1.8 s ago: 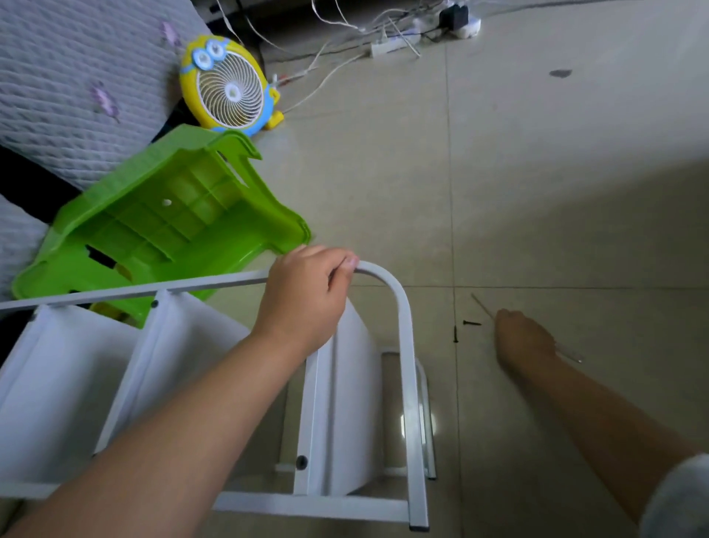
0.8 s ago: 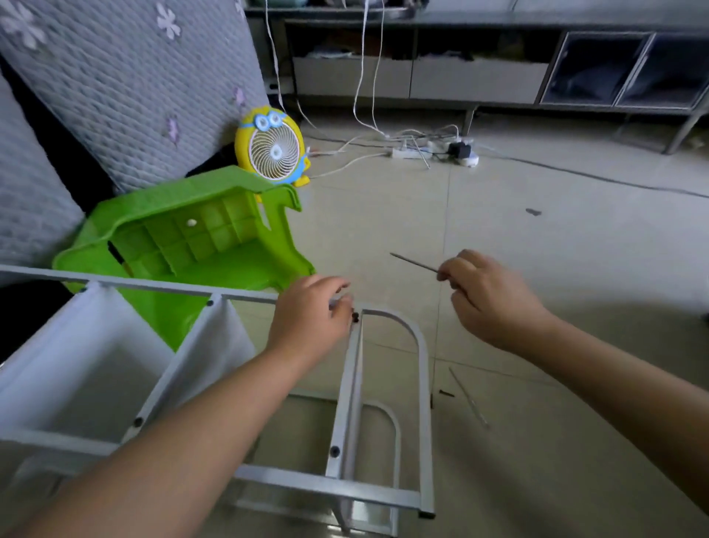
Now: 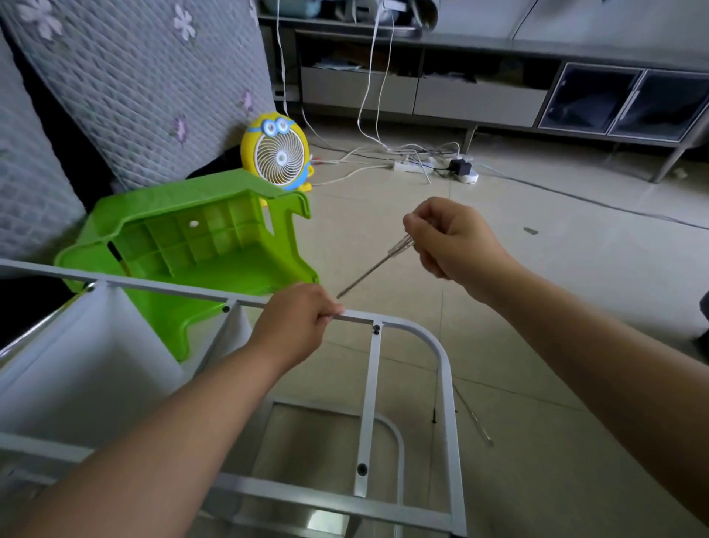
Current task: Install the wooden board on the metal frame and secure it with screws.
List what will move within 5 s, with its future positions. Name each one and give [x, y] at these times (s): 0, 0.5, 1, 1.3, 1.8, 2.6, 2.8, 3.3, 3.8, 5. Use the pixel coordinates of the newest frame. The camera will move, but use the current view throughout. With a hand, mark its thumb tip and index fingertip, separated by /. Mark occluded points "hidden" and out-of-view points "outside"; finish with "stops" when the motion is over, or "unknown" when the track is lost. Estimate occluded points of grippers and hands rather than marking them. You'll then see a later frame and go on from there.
long clear-handled screwdriver: [397, 251] [402, 273] [394, 275] [395, 276] [396, 278] [384, 286] [387, 282] [382, 288] [378, 280] [386, 293]
left hand: [328, 308]/[340, 301] [330, 304]/[343, 297] [330, 305]/[344, 296] [330, 305]/[344, 297] [328, 303]/[345, 296] [319, 308]/[339, 302] [314, 302]/[340, 301] [320, 304]/[332, 296] [286, 293]/[293, 293] [278, 296]/[287, 297]
right hand: [403, 217]/[406, 232] [390, 237]/[399, 245] [378, 247]/[389, 250] [379, 246]/[388, 249] [377, 253]/[388, 249] [369, 259]/[369, 248] [396, 255]/[399, 255] [363, 254]/[374, 258] [359, 261]/[376, 254] [376, 264]/[393, 270]

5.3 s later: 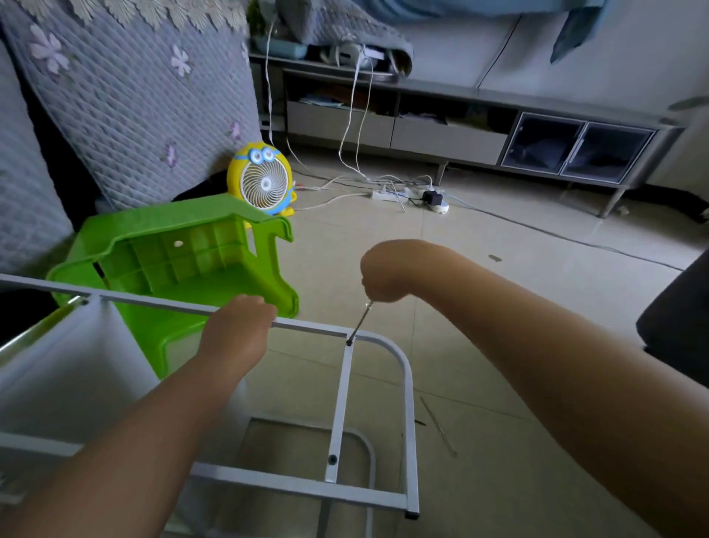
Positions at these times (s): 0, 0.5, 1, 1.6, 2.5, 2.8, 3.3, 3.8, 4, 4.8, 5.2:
white metal shelf rack with boards: [199, 405] [198, 402] [198, 402] [200, 401] [202, 404] [201, 406] [204, 403] [198, 404] [200, 405] [204, 402] [238, 391]
long clear-handled screwdriver: [370, 303] [343, 320] [361, 311] [359, 318] [353, 324] [354, 319] [362, 306] [360, 308] [359, 321] [400, 319] [481, 341]
left hand: [266, 313]/[269, 318] [262, 313]/[264, 319] [263, 311]/[265, 316] [264, 310]/[265, 315] [260, 315]/[267, 315] [258, 317]/[268, 316] [259, 315]/[270, 312] [262, 316]/[272, 313] [253, 327]/[265, 325] [298, 319]/[287, 314] [395, 336]/[372, 322]
right hand: [365, 277]/[380, 290] [326, 288]/[319, 288] [358, 286]/[373, 304] [366, 275]/[381, 286] [358, 300]/[355, 300] [349, 284]/[349, 292] [357, 291]/[370, 299] [376, 289]/[373, 290] [364, 296]/[362, 296] [399, 298]/[394, 306] [479, 337]/[475, 339]

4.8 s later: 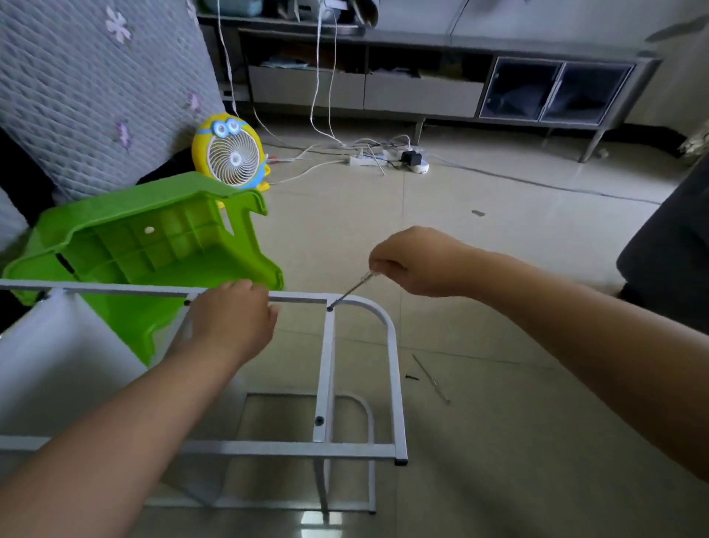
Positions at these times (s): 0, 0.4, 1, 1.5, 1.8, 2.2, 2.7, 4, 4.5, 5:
white metal shelf rack with boards: [188, 383] [219, 368] [221, 369] [195, 390] [168, 397] [189, 408] [206, 396] [173, 421] [145, 370] [176, 331]
long clear-handled screwdriver: [371, 275] [457, 295] [466, 402] stops
left hand: [276, 291]/[265, 287] [374, 296]/[353, 287] [385, 304]/[362, 302] [318, 348]/[305, 337] [247, 464]/[227, 446] [273, 307]/[259, 302] [241, 310]/[246, 286] [199, 359]/[165, 380] [192, 289]/[185, 268] [184, 291]/[163, 302]
right hand: [374, 257]/[371, 267] [461, 290]/[459, 294] [471, 399]/[470, 392] [359, 331]/[352, 324] [288, 464]/[296, 429] [313, 324]/[314, 309] [319, 268]/[320, 260] [294, 340]/[318, 337] [253, 282]/[286, 279] [317, 249]/[318, 255]

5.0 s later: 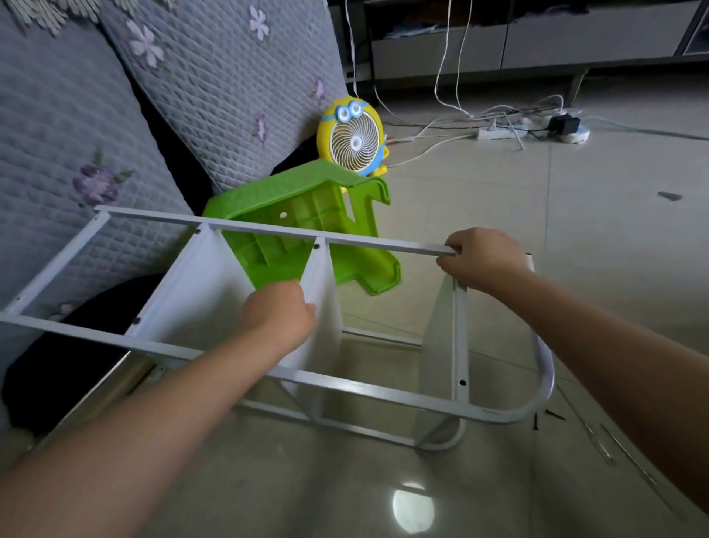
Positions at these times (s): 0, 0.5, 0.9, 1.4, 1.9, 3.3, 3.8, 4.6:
white metal shelf rack with boards: [299, 333] [302, 363] [303, 362] [328, 358] [337, 356] [314, 375] stops
black screw: [555, 415] [555, 415] [555, 415] [554, 414] [551, 378] [477, 305] stops
left hand: [307, 294]/[289, 302] [302, 334]/[283, 349] [473, 283]/[433, 267] [447, 291]/[429, 302] [447, 291]/[443, 308] [477, 340]/[465, 365] [474, 343]/[462, 368] [481, 370]/[460, 397]
right hand: [448, 252]/[448, 258] [426, 266]/[427, 263] [543, 252]/[541, 265] [560, 414]/[557, 412] [558, 377]/[554, 379] [478, 291]/[468, 287] [477, 289]/[464, 289] [478, 288]/[465, 292]

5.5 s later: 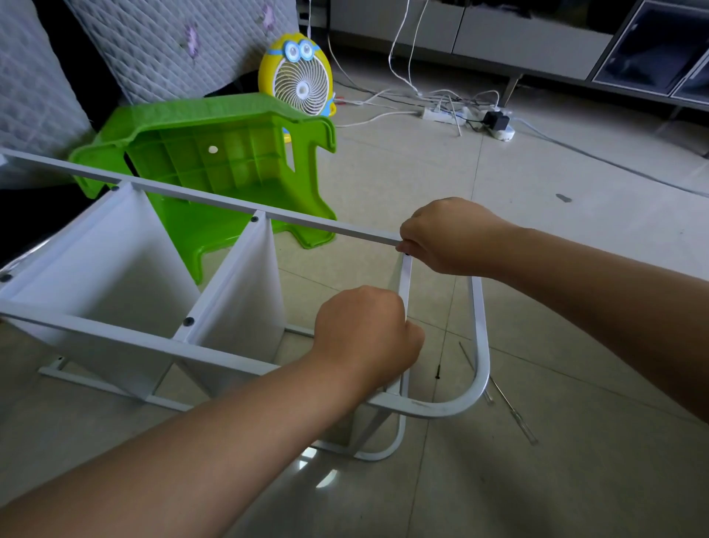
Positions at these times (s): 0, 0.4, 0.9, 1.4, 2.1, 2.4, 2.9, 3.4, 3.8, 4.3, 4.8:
white metal shelf rack with boards: [233, 305] [233, 306] [234, 306] [234, 307] [233, 308] [234, 309] [234, 308] [235, 309] [237, 309] [242, 312] [254, 297]
left hand: [406, 303]/[386, 325] [406, 304]/[385, 327] [406, 304]/[385, 327] [408, 303]/[384, 323] [408, 304]/[387, 328] [407, 305]/[384, 329] [410, 306]/[389, 330] [410, 307]/[390, 330] [408, 306]/[387, 331] [406, 307]/[386, 332] [424, 280]/[394, 274]
right hand: [392, 238]/[411, 240] [391, 230]/[423, 252] [403, 242]/[393, 242] [404, 243]/[403, 242] [410, 244]/[400, 242] [400, 246]/[416, 255] [407, 246]/[396, 244] [397, 246]/[405, 240] [411, 245]/[423, 257] [403, 246]/[406, 243] [483, 236]/[499, 255]

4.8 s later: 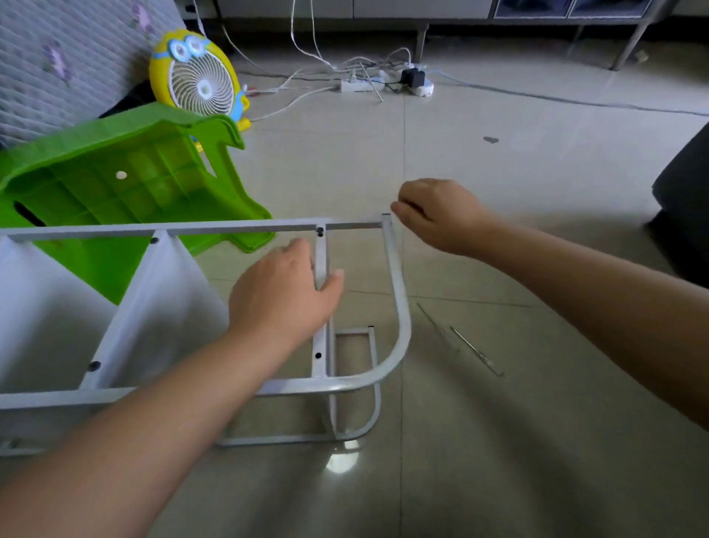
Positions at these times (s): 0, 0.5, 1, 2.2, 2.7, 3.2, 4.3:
white metal shelf rack with boards: [161, 322] [181, 317] [176, 318] [149, 334] stops
long clear-handled screwdriver: [477, 352] [484, 357] [472, 257] [328, 168] [319, 160] [307, 162] [307, 159]
left hand: [338, 257]/[309, 259] [322, 236]/[305, 226] [322, 238]/[307, 229] [325, 268]/[312, 284] [322, 272]/[304, 290] [322, 270]/[306, 289] [332, 298]/[304, 325]
right hand: [390, 199]/[410, 213] [484, 358]/[489, 355] [478, 263]/[478, 267] [332, 133]/[339, 148] [309, 130]/[327, 140] [294, 133]/[334, 145] [314, 137]/[311, 143]

